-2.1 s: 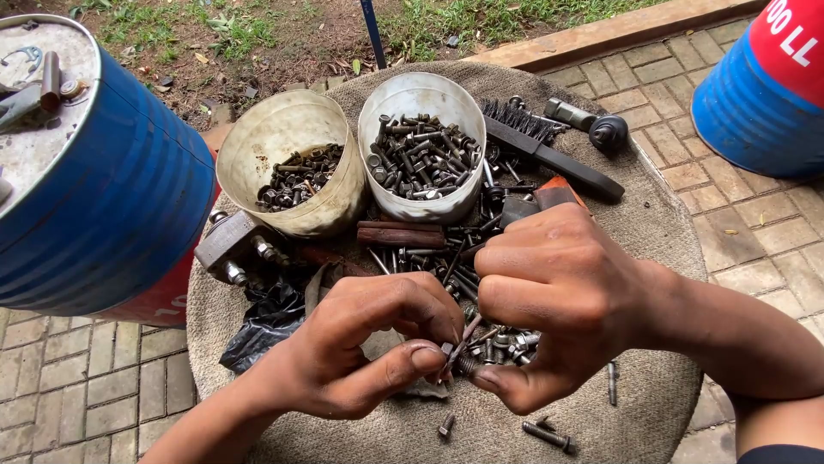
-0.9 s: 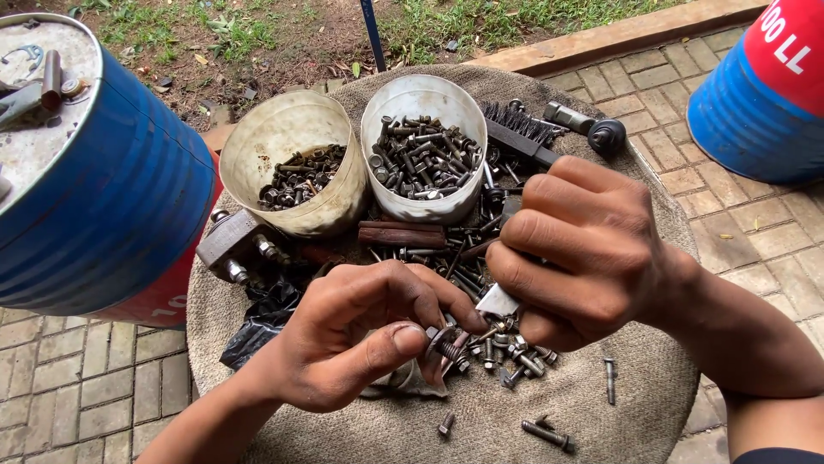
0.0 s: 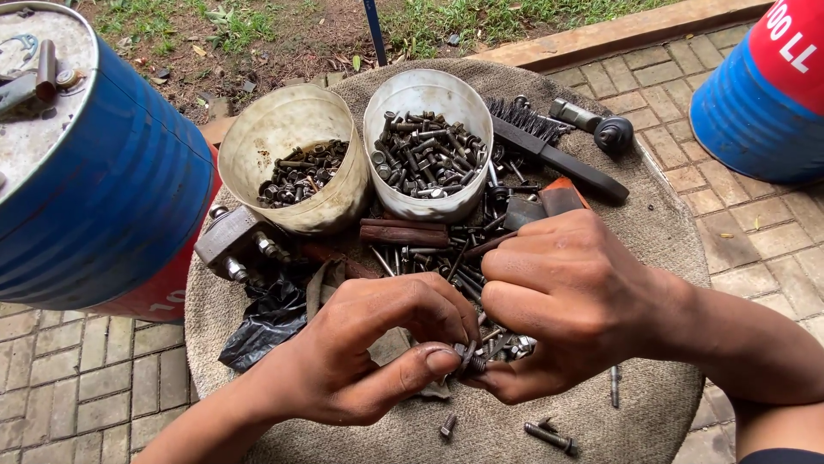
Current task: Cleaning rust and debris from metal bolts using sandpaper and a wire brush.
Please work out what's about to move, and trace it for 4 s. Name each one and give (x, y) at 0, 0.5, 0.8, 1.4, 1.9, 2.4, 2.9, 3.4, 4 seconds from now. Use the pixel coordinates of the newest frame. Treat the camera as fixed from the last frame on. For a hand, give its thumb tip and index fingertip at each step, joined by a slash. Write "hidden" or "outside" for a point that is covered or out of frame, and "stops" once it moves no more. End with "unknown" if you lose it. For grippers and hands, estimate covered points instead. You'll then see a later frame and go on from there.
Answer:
short bolt with wide washer: (469, 360) (478, 366) (476, 365) (476, 366) (480, 377) (486, 380) (482, 386) (482, 384) (484, 376)
left hand: (449, 352)/(461, 341) (462, 364)/(464, 352) (458, 361)/(464, 346) (458, 364)/(468, 347) (466, 375)/(468, 361) (468, 372)/(473, 363) (466, 381)/(467, 367) (468, 379)/(466, 369) (471, 372)/(455, 373)
right hand: (467, 371)/(539, 319) (474, 373)/(535, 329) (471, 376)/(541, 330) (473, 380)/(542, 330) (477, 388)/(539, 338) (482, 398)/(549, 341) (483, 402)/(544, 341) (481, 397)/(542, 338) (479, 383)/(537, 342)

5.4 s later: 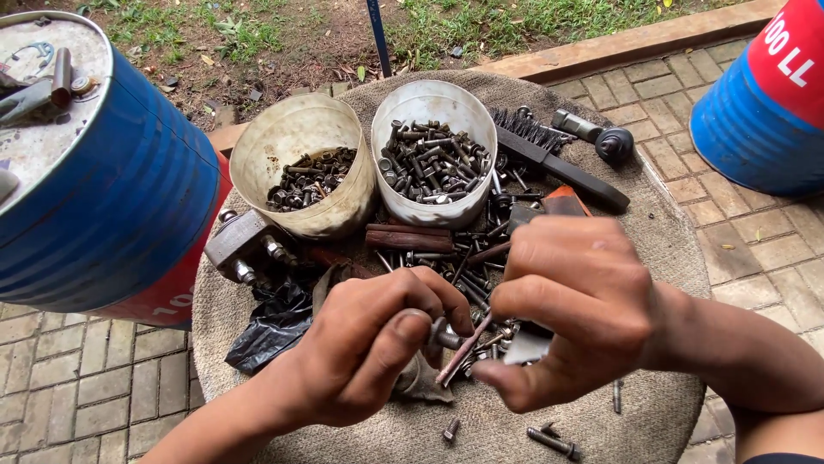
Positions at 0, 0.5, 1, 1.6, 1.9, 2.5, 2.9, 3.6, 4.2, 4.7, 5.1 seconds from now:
short bolt with wide washer: (442, 334) (459, 337) (462, 336) (435, 312) (434, 309) (433, 314) (437, 322) (431, 315) stops
small folded gray sandpaper piece: (527, 347) (552, 371) (555, 356) (485, 319) (481, 319) (476, 323) (472, 329) (470, 322) stops
left hand: (420, 324)/(437, 336) (439, 328)/(448, 331) (453, 351)/(449, 325) (429, 326)/(429, 309) (424, 329)/(430, 306) (431, 330)/(433, 314) (433, 343)/(431, 330) (427, 335)/(420, 328) (431, 330)/(423, 322) (421, 328)/(430, 319) (422, 329)/(431, 324)
right hand: (481, 377)/(505, 311) (472, 348)/(471, 317) (481, 332)/(476, 315) (484, 350)/(456, 289) (482, 346)/(461, 293) (468, 350)/(456, 297) (471, 345)/(466, 293) (466, 348)/(454, 305) (463, 348)/(458, 297) stops

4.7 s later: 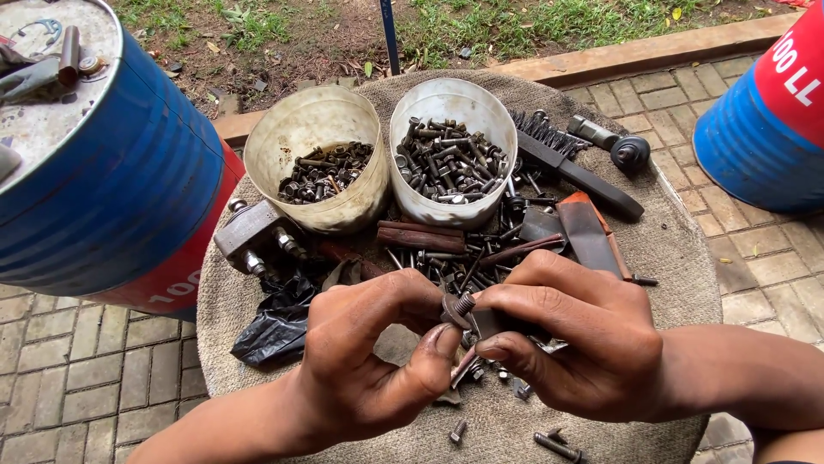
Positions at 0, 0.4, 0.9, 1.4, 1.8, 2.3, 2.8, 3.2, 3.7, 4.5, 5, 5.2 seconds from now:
short bolt with wide washer: (458, 311) (459, 313) (464, 317) (461, 315) (461, 315) (460, 315) (457, 306) (456, 309) (446, 338) (465, 354) (465, 379) (462, 360)
left hand: (447, 327)/(454, 319) (449, 329)/(456, 324) (461, 334)/(446, 323) (454, 331)/(447, 324) (460, 331)/(448, 324) (457, 332)/(443, 317) (452, 322)/(438, 308) (448, 327)/(438, 318) (430, 344)/(424, 342) (452, 361)/(429, 360) (452, 379)/(454, 374) (450, 362)/(449, 352)
right hand: (487, 348)/(480, 300) (489, 348)/(482, 299) (490, 356)/(484, 302) (490, 352)/(484, 303) (491, 352)/(484, 306) (496, 343)/(490, 292) (499, 354)/(495, 288) (518, 342)/(487, 277) (532, 356)/(491, 332) (524, 353)/(487, 342) (504, 344)/(491, 322) (532, 348)/(514, 325)

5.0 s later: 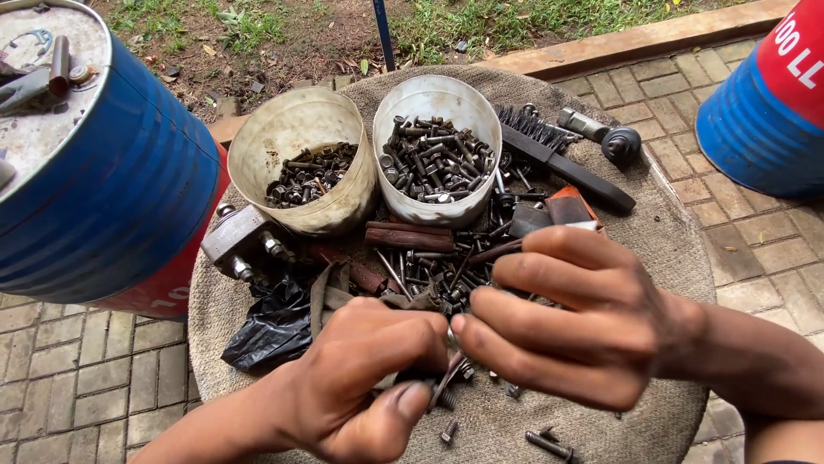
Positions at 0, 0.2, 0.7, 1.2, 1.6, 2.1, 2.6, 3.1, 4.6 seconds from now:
short bolt with wide washer: (442, 387) (439, 367) (451, 376) (454, 377) (459, 381) (462, 382) (459, 384) (462, 382) (458, 357)
left hand: (425, 388)/(433, 380) (424, 371)/(428, 358) (437, 381)/(431, 370) (442, 380)/(432, 370) (442, 389)/(436, 374) (446, 391)/(432, 380) (443, 389)/(417, 387) (448, 388)/(437, 378) (440, 362)/(441, 359)
right hand: (480, 350)/(469, 327) (508, 354)/(489, 331) (474, 396)/(460, 335) (467, 398)/(458, 341) (470, 396)/(456, 347) (477, 395)/(459, 340) (473, 399)/(459, 344) (477, 393)/(467, 341) (475, 391)/(469, 315)

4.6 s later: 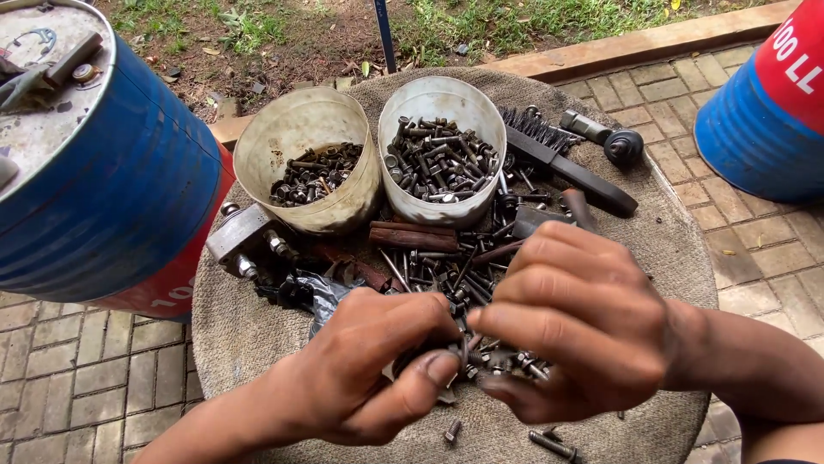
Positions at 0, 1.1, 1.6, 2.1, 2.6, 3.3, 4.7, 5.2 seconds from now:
short bolt with wide washer: (465, 354) (391, 297) (401, 310) (465, 370) (474, 383) (483, 380) (491, 391) (491, 394)
left hand: (447, 359)/(448, 356) (368, 295)/(397, 313) (377, 312)/(401, 322) (449, 372)/(449, 364) (463, 377)/(436, 379) (470, 381)/(441, 378) (477, 389)/(454, 386) (475, 394)/(447, 390)
right hand: (482, 387)/(476, 313) (510, 276)/(490, 233) (513, 256)/(496, 247) (479, 392)/(522, 351) (473, 390)/(534, 356) (483, 383)/(539, 359) (489, 396)/(541, 371) (491, 396)/(548, 363)

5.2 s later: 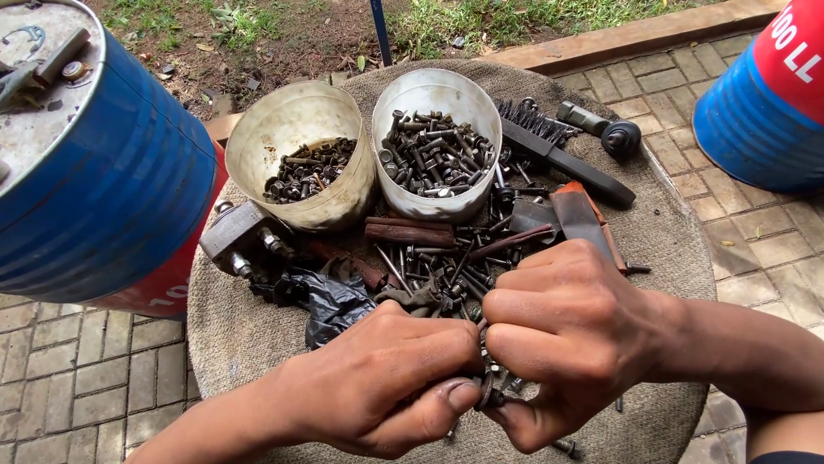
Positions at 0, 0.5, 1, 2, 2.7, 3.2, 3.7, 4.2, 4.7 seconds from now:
short bolt with wide washer: (488, 392) (490, 391) (462, 352) (385, 292) (393, 309) (432, 297) (443, 276) (452, 292) (447, 286)
small folded gray sandpaper piece: hidden hidden hidden (494, 265) (496, 267) (517, 297) (476, 286) (475, 299) (480, 300)
left hand: (471, 392)/(444, 387) (475, 389)/(451, 386) (443, 342)/(444, 349) (360, 281)/(399, 312) (366, 295)/(404, 332) (413, 306)/(423, 312) (427, 290)/(439, 293) (442, 310)/(446, 312) (436, 304)/(437, 301)
right hand: (488, 394)/(546, 359) (485, 392)/(539, 363) (519, 371)/(521, 328) (497, 285)/(491, 221) (520, 258)/(499, 266) (520, 307)/(508, 305) (490, 308)/(464, 267) (481, 325)/(468, 275) (482, 324)/(469, 285)

